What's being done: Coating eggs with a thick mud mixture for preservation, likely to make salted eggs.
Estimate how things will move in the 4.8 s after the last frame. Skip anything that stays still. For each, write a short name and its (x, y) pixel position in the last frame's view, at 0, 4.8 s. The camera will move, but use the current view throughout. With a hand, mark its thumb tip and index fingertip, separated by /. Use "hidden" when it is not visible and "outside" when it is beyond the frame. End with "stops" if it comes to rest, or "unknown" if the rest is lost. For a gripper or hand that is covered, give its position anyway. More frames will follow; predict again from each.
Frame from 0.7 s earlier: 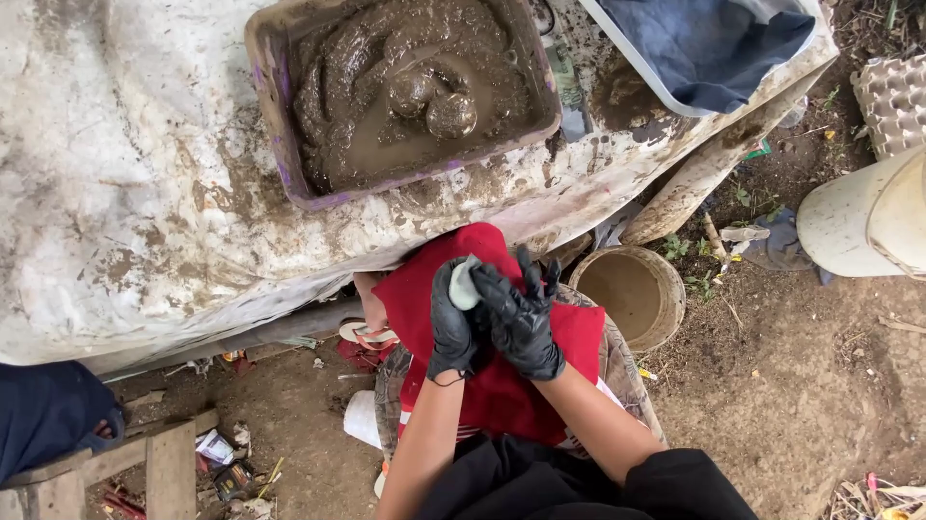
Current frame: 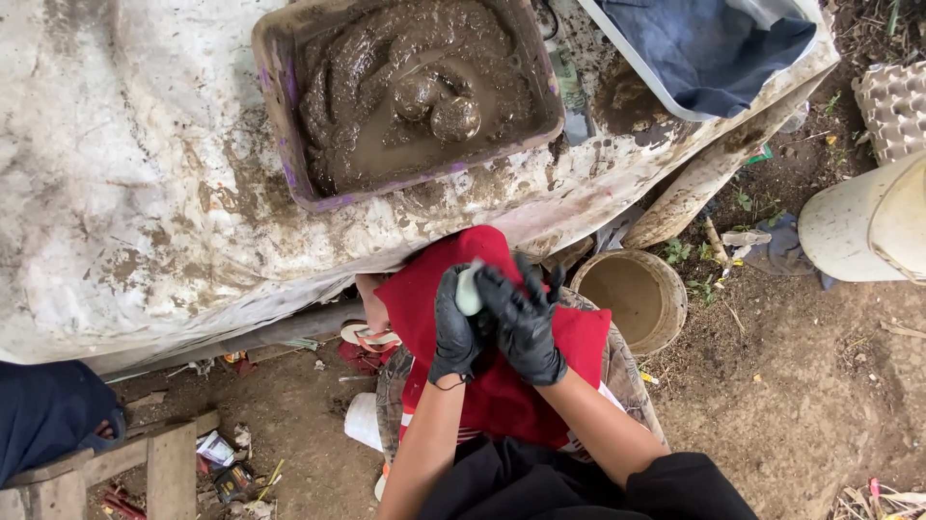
left hand: (451, 270)/(474, 268) (381, 144)/(408, 143)
right hand: (487, 315)/(470, 286) (499, 363)/(486, 336)

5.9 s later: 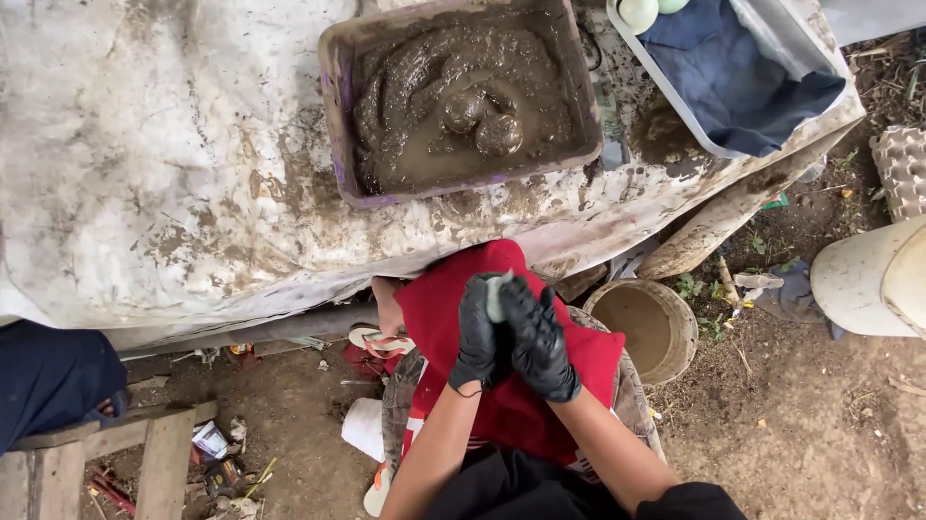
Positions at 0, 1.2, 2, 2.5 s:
small gray sandpaper piece: (505, 279) (510, 286) (510, 279) (494, 299)

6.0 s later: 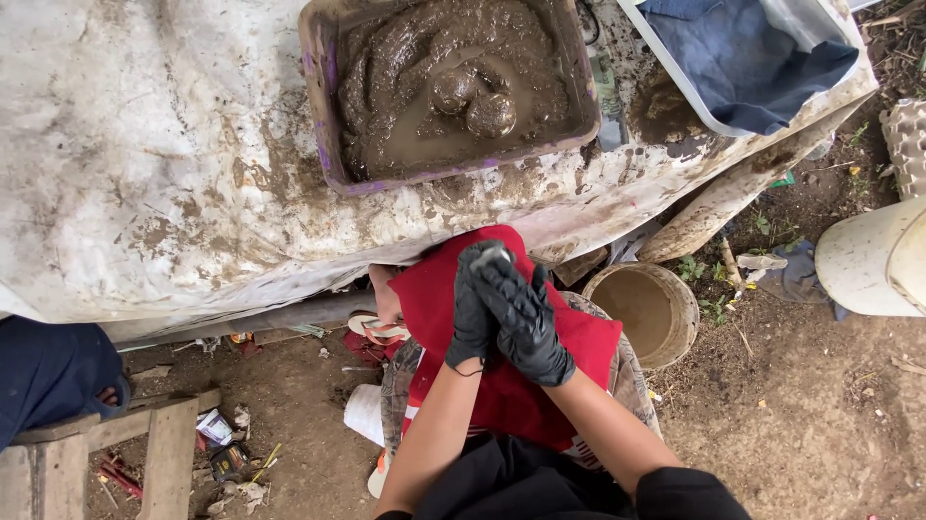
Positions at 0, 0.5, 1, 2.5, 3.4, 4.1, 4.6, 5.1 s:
pale green duck egg: (491, 261) (480, 246) (472, 254) (476, 249) (480, 262) stops
small gray sandpaper piece: (489, 257) (489, 216) (481, 236) (472, 257) (486, 241) stops
left hand: (479, 255)/(495, 246) (482, 231)/(488, 216) (466, 228)/(477, 215) (466, 246)/(475, 227) (474, 252)/(474, 228) (468, 251)/(471, 229) (458, 248)/(470, 230) (461, 244)/(475, 227)
right hand: (498, 302)/(483, 276) (497, 252)/(491, 224) (485, 278)/(476, 256) (507, 290)/(487, 258) (494, 309)/(468, 277) (493, 305)/(471, 270) (491, 312)/(474, 276) (497, 302)/(479, 266)

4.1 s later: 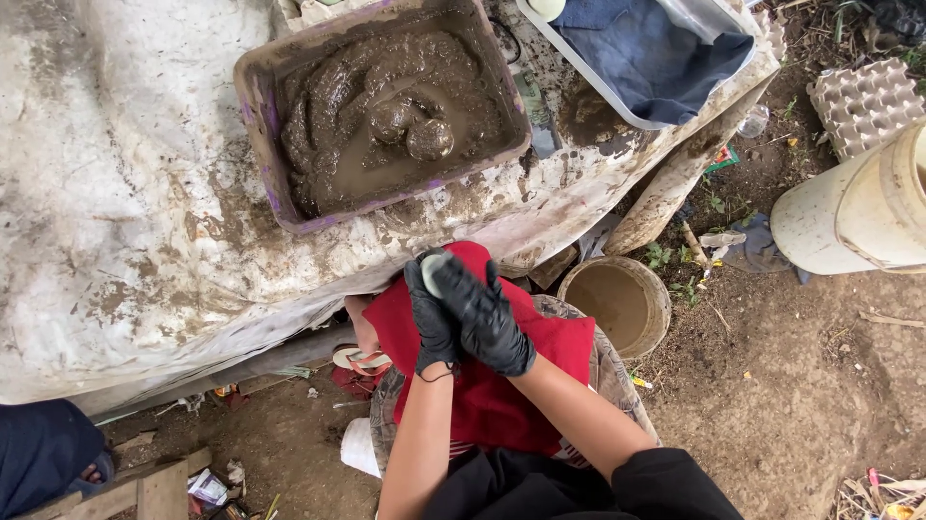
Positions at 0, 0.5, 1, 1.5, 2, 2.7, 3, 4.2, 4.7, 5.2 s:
small gray sandpaper piece: (438, 260) (443, 259) (443, 258) (450, 249) (451, 248) (446, 255) (452, 251) (424, 282) stops
left hand: (433, 267)/(434, 246) (423, 266)/(433, 246) (425, 262)/(437, 243) (425, 264)/(440, 248) (425, 260)/(449, 248) (434, 251)/(459, 234) (426, 262)/(451, 248) (422, 262)/(440, 244) stops
right hand: (459, 316)/(433, 286) (459, 323)/(437, 291) (463, 313)/(440, 280) (468, 305)/(447, 274) (461, 308)/(440, 282) (458, 296)/(446, 269) (461, 298)/(448, 270) (463, 298)/(446, 268) (464, 304)/(444, 274) (460, 306)/(440, 279)

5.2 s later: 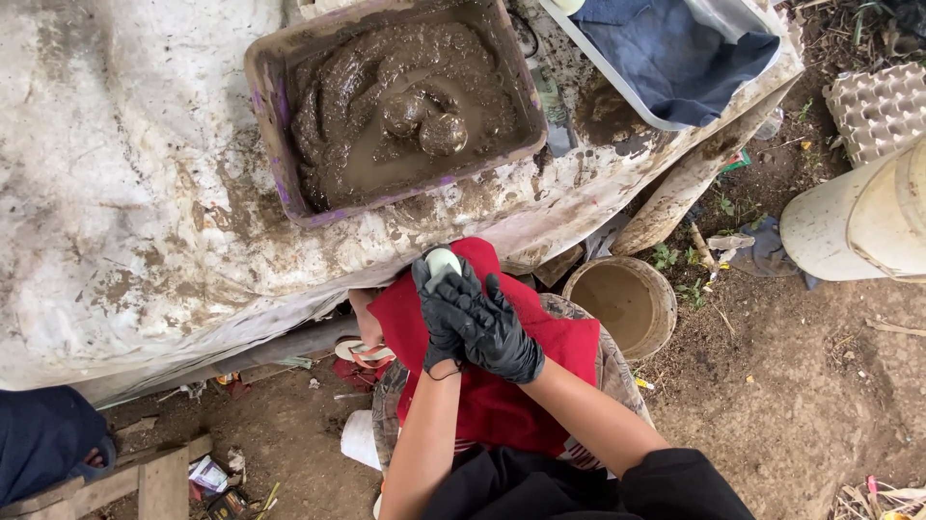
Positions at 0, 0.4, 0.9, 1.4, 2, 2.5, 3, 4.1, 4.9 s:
small gray sandpaper piece: (437, 277) (452, 257) (452, 258) (460, 257) (448, 268) (456, 262) (464, 255) (461, 253) (454, 256)
left hand: (431, 262)/(444, 243) (424, 262)/(434, 244) (424, 267)/(438, 250) (424, 264)/(442, 250) (440, 255)/(448, 238) (457, 258)/(458, 238) (444, 259)/(465, 246) (433, 260)/(451, 245) (444, 255)/(451, 238)

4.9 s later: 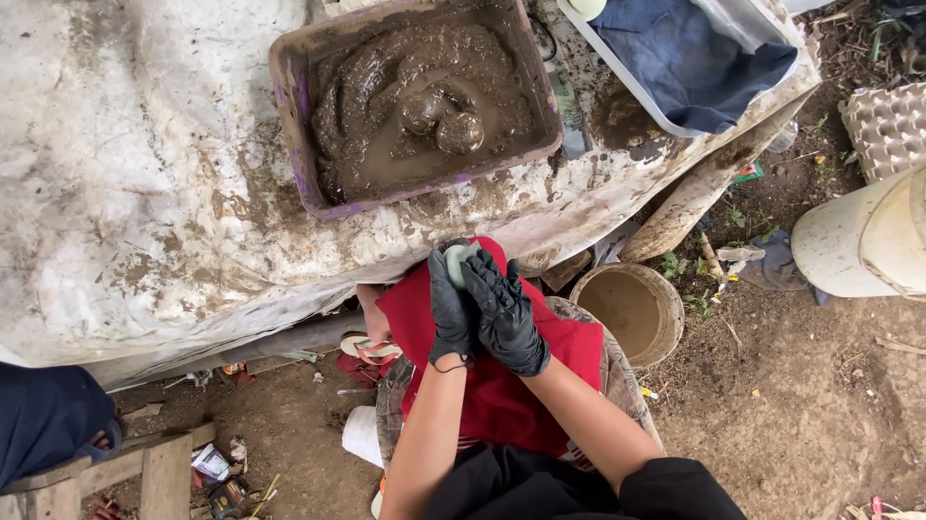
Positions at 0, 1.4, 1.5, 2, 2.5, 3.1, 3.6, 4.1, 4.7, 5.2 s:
right hand: (485, 303)/(461, 274) (492, 305)/(466, 272) (491, 299)/(471, 268) (488, 298)/(470, 274) (493, 300)/(471, 269) (489, 292)/(483, 260) (478, 303)/(461, 276) (489, 296)/(469, 273) (502, 301)/(475, 265) (487, 301)/(466, 274)

